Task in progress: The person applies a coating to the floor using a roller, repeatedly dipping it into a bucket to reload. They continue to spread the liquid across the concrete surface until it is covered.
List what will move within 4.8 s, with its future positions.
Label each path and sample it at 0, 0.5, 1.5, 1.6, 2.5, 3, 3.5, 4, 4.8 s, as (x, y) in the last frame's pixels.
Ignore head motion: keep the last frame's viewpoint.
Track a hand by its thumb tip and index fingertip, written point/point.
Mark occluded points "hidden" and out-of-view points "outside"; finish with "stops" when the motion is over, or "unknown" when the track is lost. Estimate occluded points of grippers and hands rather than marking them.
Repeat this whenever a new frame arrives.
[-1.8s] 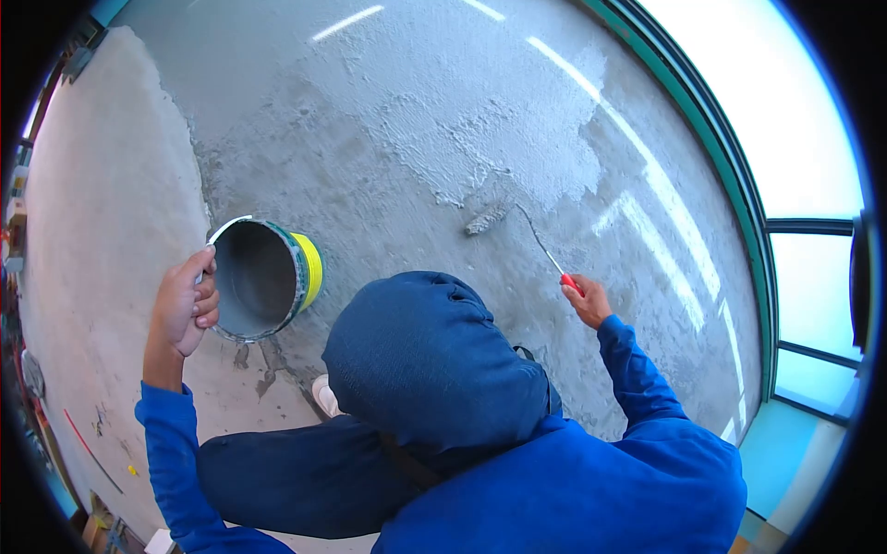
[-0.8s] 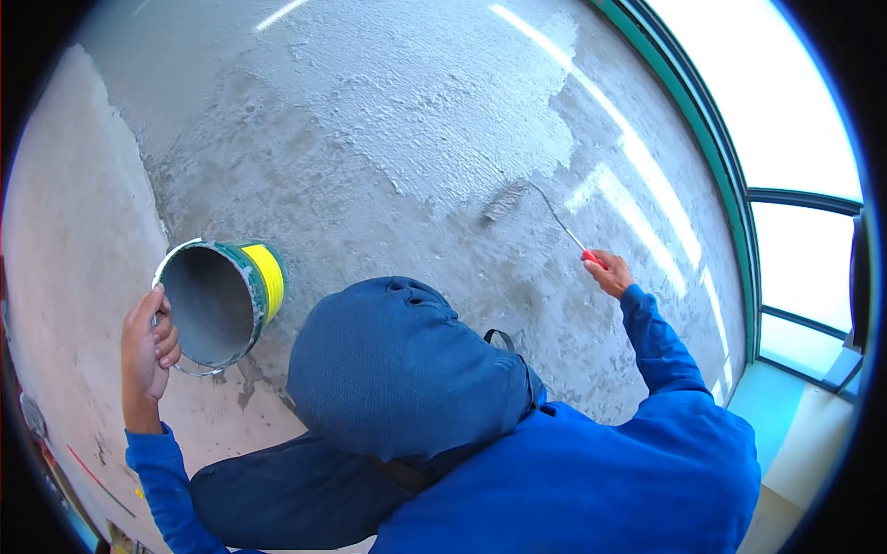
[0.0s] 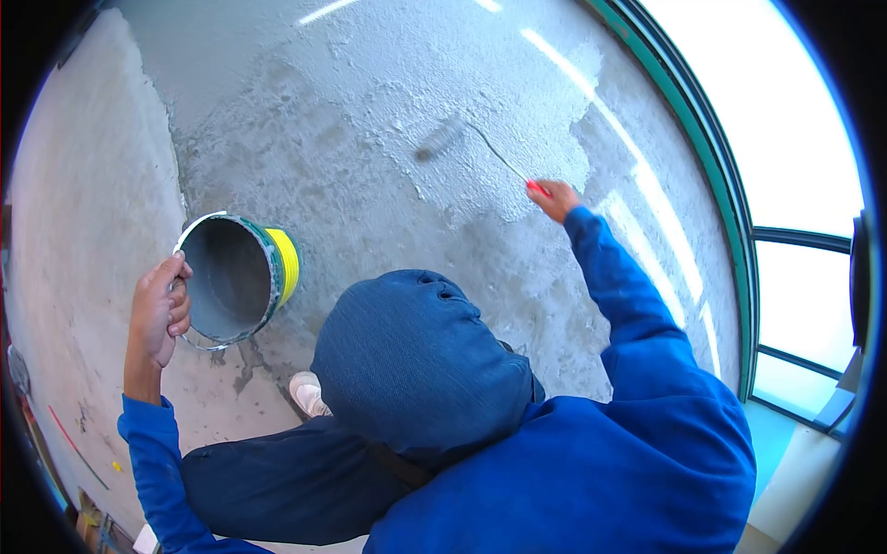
paint roller with red handle: (485, 141) (575, 220) (496, 182) (478, 167) (508, 167) (462, 159) (328, 48) (288, 19) (494, 173)
green bucket with yellow label: (234, 278) (233, 280) (237, 289) (236, 289) (231, 289) (218, 282) (197, 268) (189, 262) (212, 277)
left hand: (174, 251)/(181, 274) (171, 249)/(185, 266) (172, 256)/(179, 271) (174, 259)/(180, 274) (172, 262)/(183, 277) (173, 263)/(181, 274) (164, 257)/(173, 269) (157, 260)/(165, 271) (166, 260)/(174, 268)
right hand: (529, 193)/(530, 186) (599, 269)/(600, 264) (538, 237)/(540, 228) (523, 222)/(525, 215) (548, 225)/(550, 219) (505, 213)/(507, 203) (359, 74)/(369, 73) (310, 35)/(324, 35) (537, 236)/(540, 228)

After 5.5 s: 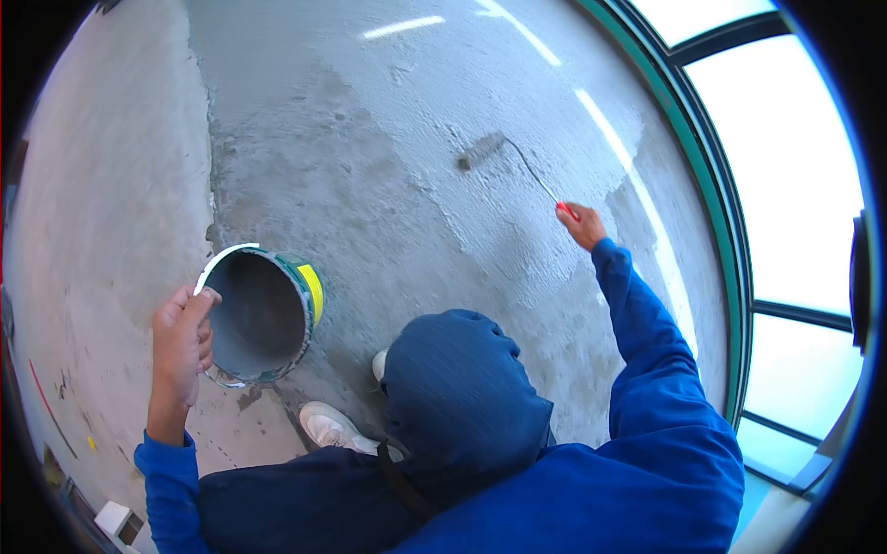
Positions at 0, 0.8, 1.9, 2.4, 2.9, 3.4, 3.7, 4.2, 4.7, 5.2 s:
paint roller with red handle: (524, 161) (351, 20) (568, 318) (517, 245) (460, 136) (585, 313) (599, 270) (601, 342) (567, 295) (527, 236)
green bucket with yellow label: (258, 314) (231, 286) (271, 325) (266, 328) (266, 330) (278, 329) (280, 329) (280, 322) (279, 328) (279, 330)
left hand: (206, 290)/(213, 302) (189, 284)/(196, 297) (209, 295)/(220, 306) (210, 298)/(219, 309) (210, 302)/(218, 309) (215, 297)/(224, 308) (219, 295)/(226, 306) (218, 294)/(229, 302) (217, 298)/(229, 306) (218, 300)/(229, 310)
right hand: (559, 212)/(562, 207) (378, 38)/(390, 47) (588, 381)/(590, 372) (543, 308)/(546, 298) (495, 184)/(500, 181) (605, 366)/(607, 359) (610, 327)/(612, 322) (612, 392)/(615, 386) (592, 350)/(595, 341) (560, 291)/(563, 283)

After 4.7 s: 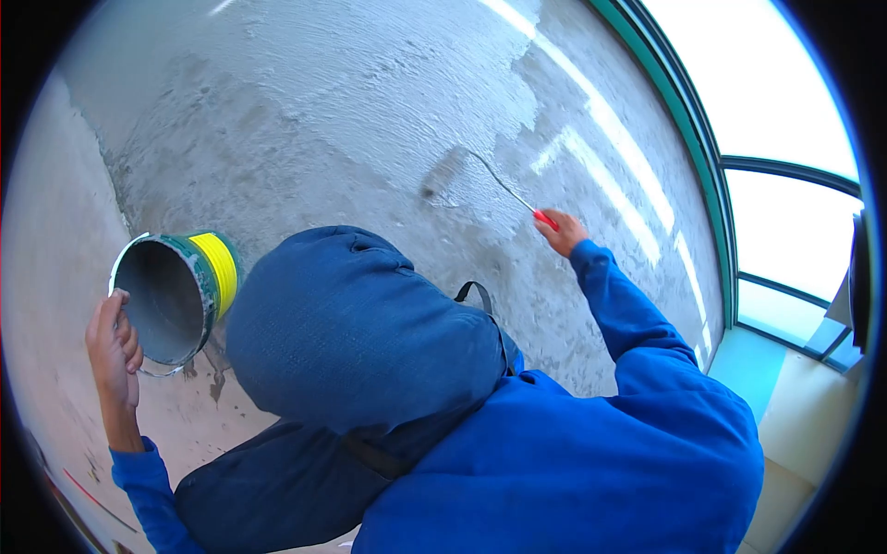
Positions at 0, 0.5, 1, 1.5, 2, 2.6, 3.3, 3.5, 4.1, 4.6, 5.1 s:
paint roller with red handle: (491, 172) (416, 121) (553, 242) (403, 119) (447, 148) (349, 83) (180, 23) (193, 35) (388, 138) (521, 199) (365, 61)
green bucket with yellow label: (170, 298) (170, 299) (173, 295) (171, 301) (163, 303) (139, 309) (111, 293) (115, 298) (144, 307) (154, 302) (140, 295)
left hand: (111, 292)/(125, 296) (111, 293)/(125, 299) (110, 294)/(125, 293) (112, 291)/(126, 298) (113, 291)/(123, 299) (112, 294)/(120, 302) (98, 291)/(107, 299) (99, 292)/(108, 299) stops
right hand: (537, 223)/(539, 213) (471, 166)/(475, 157) (587, 291)/(589, 284) (450, 174)/(457, 167) (497, 203)/(502, 198) (404, 124)/(413, 118) (203, 30)/(216, 23) (224, 47)/(235, 42) (442, 195)/(450, 188) (555, 256)/(559, 250) (415, 101)/(424, 94)

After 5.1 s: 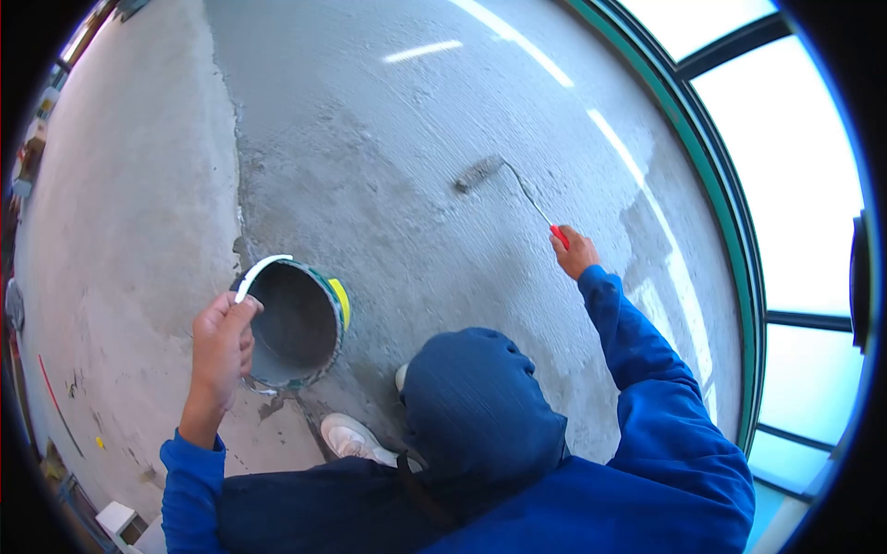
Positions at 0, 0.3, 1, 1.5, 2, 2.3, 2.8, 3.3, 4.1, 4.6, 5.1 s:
paint roller with red handle: (521, 184) (435, 92) (402, 65) (540, 223) (619, 325) (591, 239) (471, 86) (382, 28) (413, 29) (494, 116) (598, 293)
green bucket with yellow label: (291, 323) (276, 310) (269, 302) (294, 326) (306, 330) (305, 327) (283, 299) (265, 284) (272, 294) (288, 307) (305, 326)
left hand: (249, 300)/(255, 312) (242, 289)/(248, 304) (232, 291)/(238, 305) (243, 298)/(249, 309) (252, 299)/(259, 311) (252, 299)/(259, 311) (255, 294)/(258, 307) (245, 296)/(251, 306) (250, 295)/(254, 307) (255, 291)/(260, 303) (261, 294)/(269, 306)
right hand: (553, 238)/(558, 232) (468, 131)/(474, 128) (432, 92)/(440, 94) (569, 280)/(573, 278) (634, 377)/(636, 374) (614, 290)/(617, 288) (502, 122)/(510, 125) (404, 46)/(416, 51) (430, 49)/(445, 49) (530, 157)/(533, 159) (623, 348)/(625, 341)

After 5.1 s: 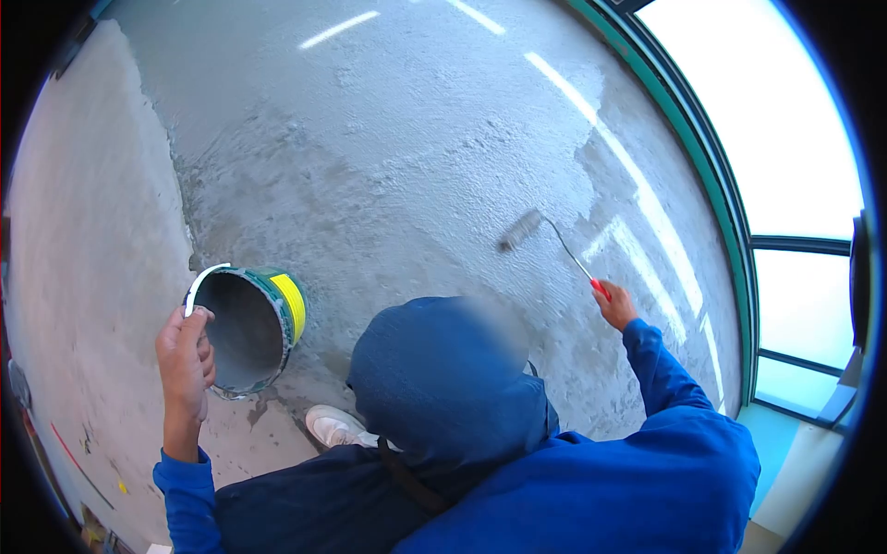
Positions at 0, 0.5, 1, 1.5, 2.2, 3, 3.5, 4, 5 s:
paint roller with red handle: (560, 238) (477, 154) (318, 41) (269, 41) (456, 206) (263, 60) (276, 76) (503, 253) (315, 161)
green bucket with yellow label: (243, 330) (232, 330) (223, 325) (225, 319) (227, 335) (220, 329) (222, 331) (240, 342) (157, 392)
left hand: (196, 308)/(207, 318) (198, 314)/(207, 324) (194, 307)/(202, 316) (182, 308)/(193, 319) (194, 318)/(205, 325) (186, 315)/(195, 322) (189, 310)/(199, 322) (175, 318)/(186, 335) (101, 380)/(111, 388)
right hand: (597, 292)/(598, 284) (523, 207)/(526, 202) (349, 57)/(360, 59) (292, 55)/(307, 54) (503, 267)/(507, 262) (286, 73)/(303, 71) (309, 97)/(325, 96) (542, 316)/(546, 306) (403, 229)/(399, 226)

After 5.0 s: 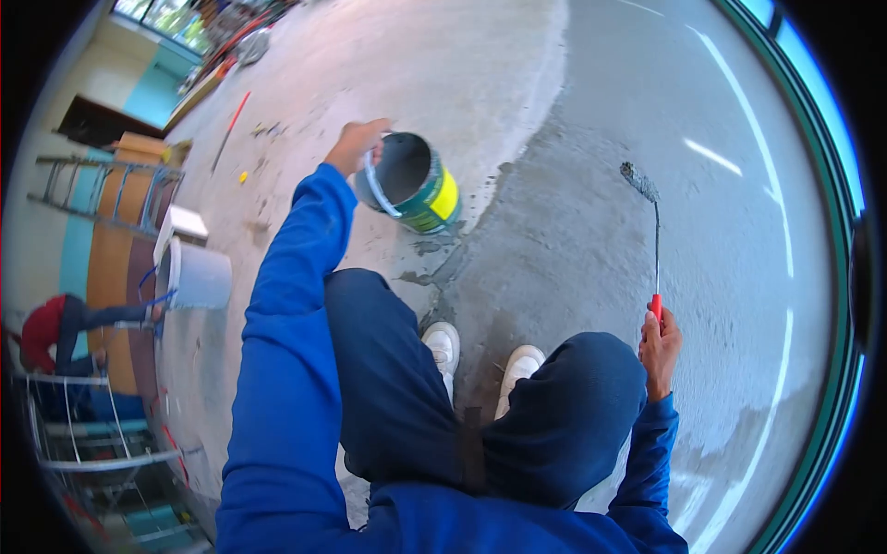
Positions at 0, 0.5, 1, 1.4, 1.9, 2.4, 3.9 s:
paint roller with red handle: (657, 222) (534, 140) (465, 111) (361, 125) (384, 157) (367, 160) (392, 176)
green bucket with yellow label: (409, 181) (390, 182) (390, 182) (382, 177) (398, 179) stops
left hand: (388, 124)/(384, 137) (467, 415)/(522, 341) (239, 292)/(267, 260) (360, 149)/(345, 149) (357, 123)/(352, 123) (360, 106)/(359, 112) (317, 148)/(314, 153)
right hand: (653, 313)/(650, 309) (584, 215)/(584, 211) (519, 176)/(527, 160) (394, 139)/(391, 125) (401, 168)/(405, 163) (399, 196)/(395, 175) (431, 233)/(426, 210)

